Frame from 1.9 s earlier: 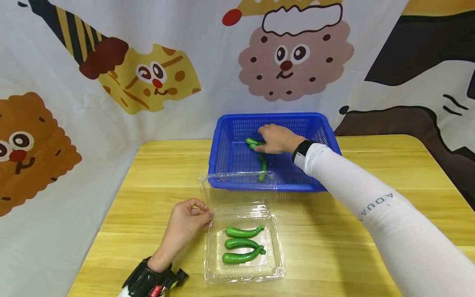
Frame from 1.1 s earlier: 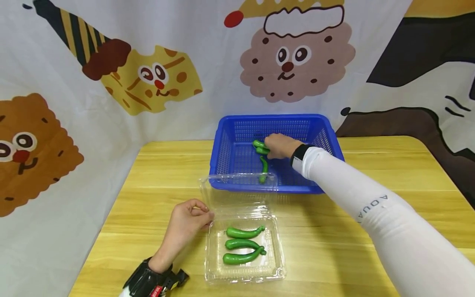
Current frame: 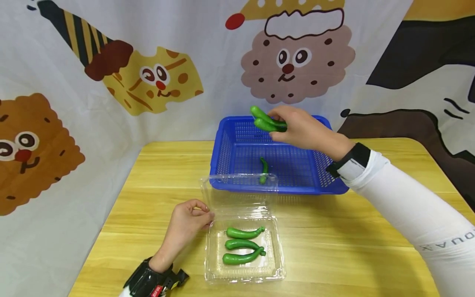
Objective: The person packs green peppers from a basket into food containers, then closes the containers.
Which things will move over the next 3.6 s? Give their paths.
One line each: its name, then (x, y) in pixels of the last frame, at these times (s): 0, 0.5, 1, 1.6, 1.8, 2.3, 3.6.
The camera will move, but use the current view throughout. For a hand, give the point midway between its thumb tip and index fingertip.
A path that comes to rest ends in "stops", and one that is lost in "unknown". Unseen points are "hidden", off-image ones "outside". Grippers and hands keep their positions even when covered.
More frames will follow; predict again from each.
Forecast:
pair of green peppers: (267, 122) (265, 136) (252, 187) (237, 236) (237, 243) (237, 258) (243, 258)
right hand: (270, 128) (268, 145) (256, 192) (241, 238) (243, 247) (245, 260) (240, 243)

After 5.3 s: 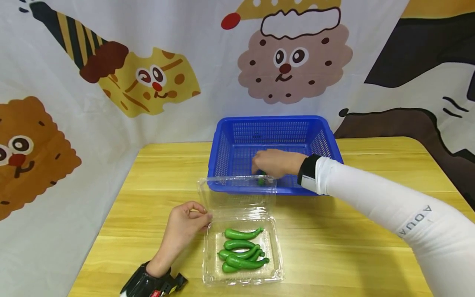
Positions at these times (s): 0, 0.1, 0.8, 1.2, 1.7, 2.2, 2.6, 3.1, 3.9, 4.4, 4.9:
single green pepper: (261, 179) (261, 180) (258, 166) (259, 150) (262, 134) (262, 146) (253, 176) (228, 220) (229, 241) (229, 240) (272, 233)
right hand: (262, 175) (264, 179) (259, 172) (257, 158) (255, 140) (253, 152) (242, 181) (223, 223) (232, 247) (232, 243) (255, 220)

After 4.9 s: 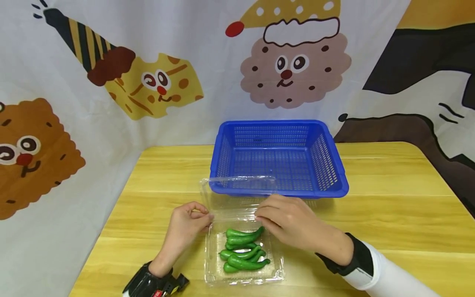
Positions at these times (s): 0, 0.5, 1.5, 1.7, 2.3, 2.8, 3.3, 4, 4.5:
clear plastic clamshell container: (243, 236) (253, 235) (273, 235) (273, 235) (277, 235) (279, 238) stops
left hand: (211, 217) (222, 215) (242, 214) (241, 214) (242, 213) (244, 214) (244, 216) (238, 235) (243, 255)
right hand: (257, 220) (297, 191) (317, 188) (319, 191) (328, 207) (329, 239) (324, 267) (320, 277) (319, 277)

